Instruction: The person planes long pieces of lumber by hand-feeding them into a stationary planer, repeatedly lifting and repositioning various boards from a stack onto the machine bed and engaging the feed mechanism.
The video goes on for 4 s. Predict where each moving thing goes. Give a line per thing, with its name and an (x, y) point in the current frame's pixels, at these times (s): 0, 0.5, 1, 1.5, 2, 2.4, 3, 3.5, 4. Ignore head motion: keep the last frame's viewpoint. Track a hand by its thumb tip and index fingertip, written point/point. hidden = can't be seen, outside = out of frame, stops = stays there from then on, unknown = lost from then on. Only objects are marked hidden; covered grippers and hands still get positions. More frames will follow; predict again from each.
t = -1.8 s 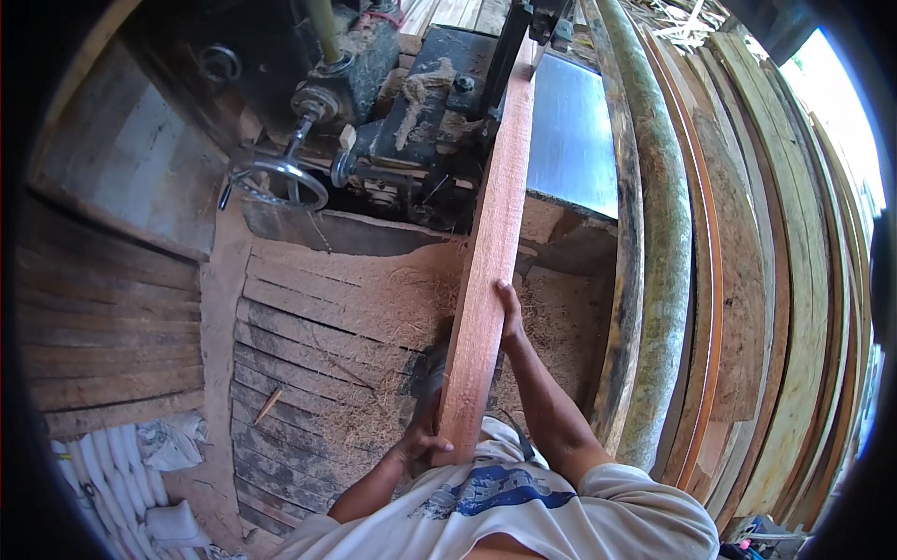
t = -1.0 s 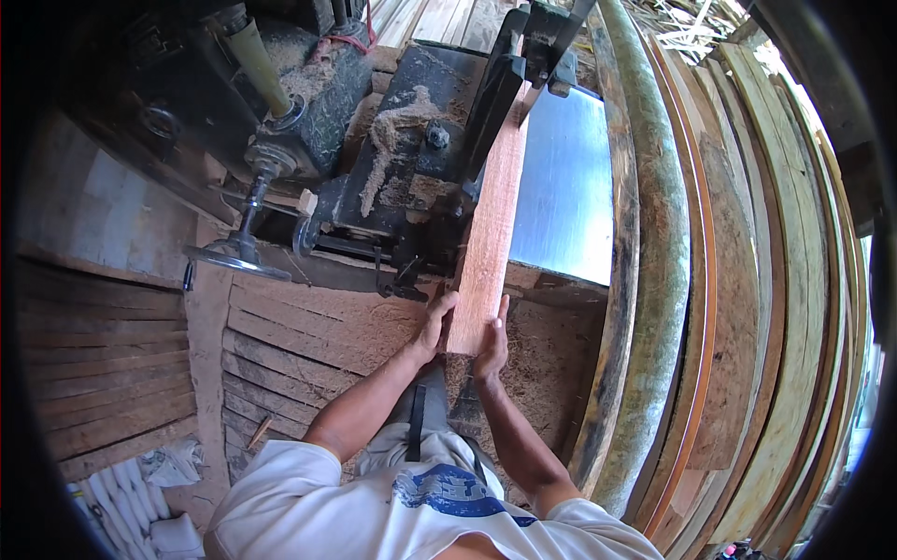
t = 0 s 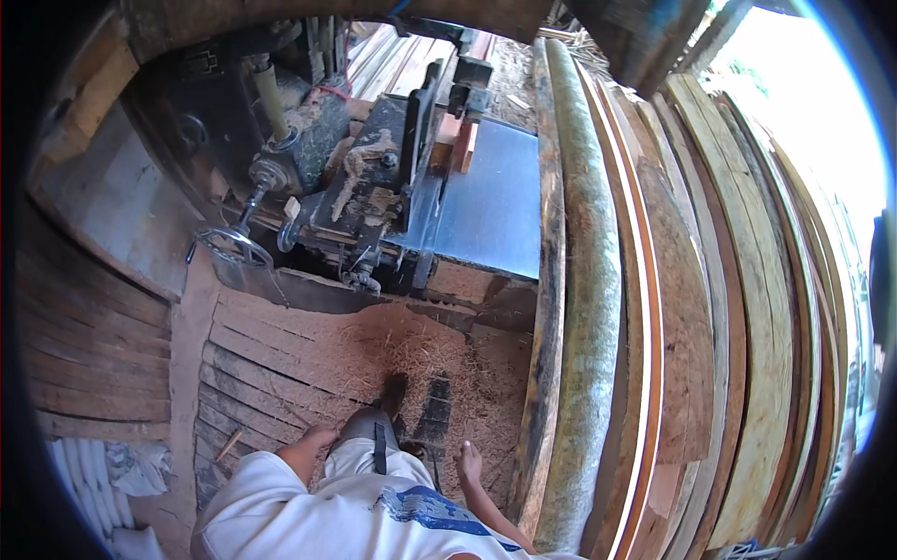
long pale plank with weathered edge: (551, 266) (559, 385) (559, 380) (516, 358) (519, 359) (531, 299) (547, 314) (545, 313) (525, 313)
small metal adjustment handwheel: (360, 279) (360, 279) (360, 279) (360, 279) (360, 279) (364, 282) (373, 279) (368, 288) (380, 284)
left hand: (350, 435)/(344, 431) (420, 431)/(410, 426) (434, 457)/(425, 447) (515, 378)/(514, 387) (488, 386)/(471, 378) (385, 299)/(377, 293) (360, 252)/(358, 256) (352, 275)/(359, 280) (367, 272)/(366, 277)
right hand: (470, 442)/(462, 447) (528, 539)/(542, 539) (498, 542)/(512, 531) (486, 538)/(477, 547) (491, 518)/(466, 518) (506, 407)/(529, 398) (533, 327)/(548, 330) (539, 300)/(537, 312) (521, 302)/(514, 318)

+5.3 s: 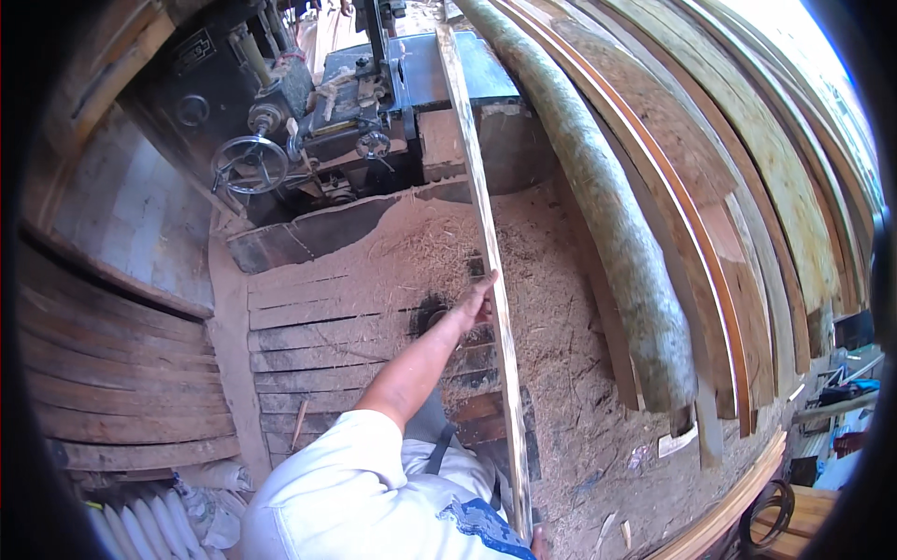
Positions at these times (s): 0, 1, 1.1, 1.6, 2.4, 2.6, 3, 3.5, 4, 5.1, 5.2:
long pale plank with weathered edge: (492, 266) (419, 278) (410, 233) (409, 149) (398, 113) (387, 86) (375, 78) (382, 56) (416, 16) stops
left hand: (494, 274)/(499, 288) (453, 349)/(465, 352) (443, 297)/(453, 300) (421, 253)/(429, 267) (428, 179)/(432, 189) (417, 152)/(406, 167) (439, 231)/(443, 236) (372, 153)/(371, 158) (382, 157)/(380, 163) (365, 160)/(370, 168) (362, 184)/(370, 198)
right hand: (541, 518)/(525, 532) (515, 508)/(509, 525) (508, 494)/(503, 513) (481, 418)/(473, 447) (484, 443)/(478, 446) (466, 349)/(463, 368) (437, 178)/(436, 206) (425, 128)/(429, 129) (465, 220)/(465, 231) (478, 102)/(482, 104) (468, 100)/(477, 102)

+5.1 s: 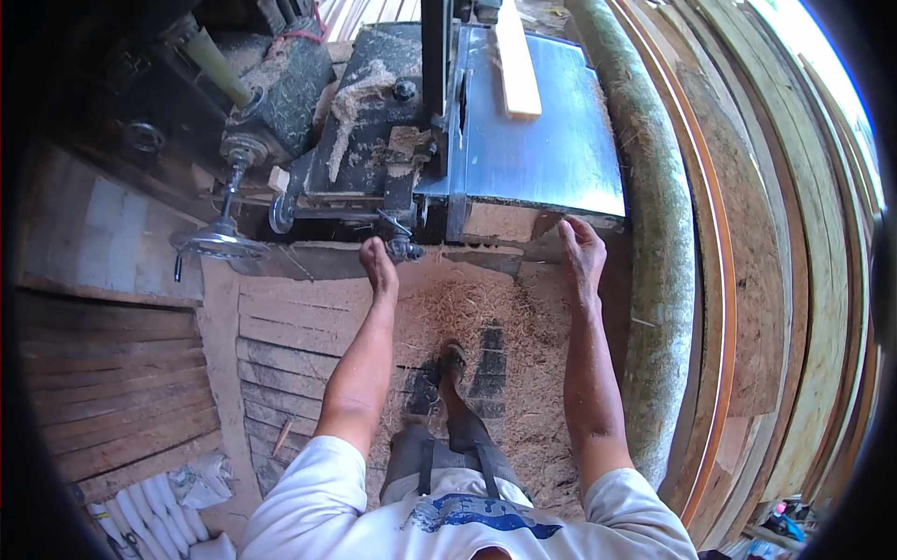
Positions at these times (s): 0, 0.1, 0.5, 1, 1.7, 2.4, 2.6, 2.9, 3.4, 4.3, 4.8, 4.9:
long pale plank with weathered edge: (516, 59) (516, 59) (572, 385) (494, 538) outside outside (437, 551) (436, 519) (450, 419) (465, 237) (491, 136) (498, 111)
left hand: (378, 239)/(385, 243) (370, 265)/(380, 273) (425, 414)/(420, 420) (479, 513)/(481, 503) outside/(467, 559) (434, 551)/(434, 550) (447, 498)/(449, 498) (439, 467)/(439, 464) (435, 522)/(432, 523) (450, 416)/(458, 424) (467, 256)/(477, 272) (470, 297)/(476, 314)
right hand: (564, 223)/(567, 218) (551, 214)/(560, 210) (526, 409)/(555, 379) outside outside outside outside outside (455, 497)/(450, 492) (467, 373)/(470, 382) (502, 211)/(504, 200) (500, 224)/(496, 215)

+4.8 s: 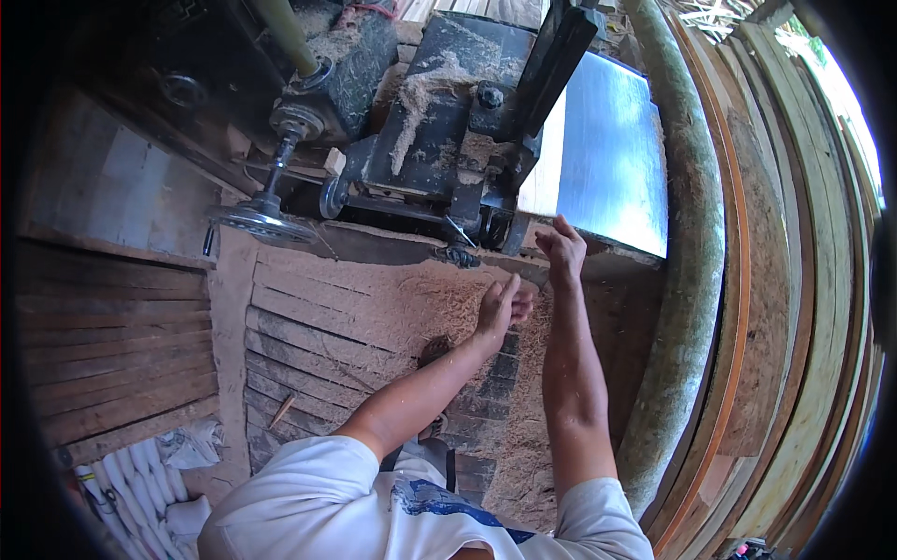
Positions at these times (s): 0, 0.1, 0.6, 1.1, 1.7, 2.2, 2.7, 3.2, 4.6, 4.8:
long pale plank with weathered edge: (547, 154) (556, 130) (556, 130) (528, 213) (502, 518) outside outside outside (464, 461) (473, 426)
left hand: (513, 274)/(518, 290) (508, 313)/(510, 329) (415, 330)/(410, 341) (519, 368)/(508, 361) outside/(420, 551) outside/(469, 549) outside outside (435, 521)/(439, 509) (431, 558)/(434, 544)
right hand: (548, 232)/(550, 220) (544, 244)/(539, 233) (485, 490)/(481, 490) (548, 507)/(551, 499) outside outside outside outside (431, 555)/outside (449, 498)/(455, 503)

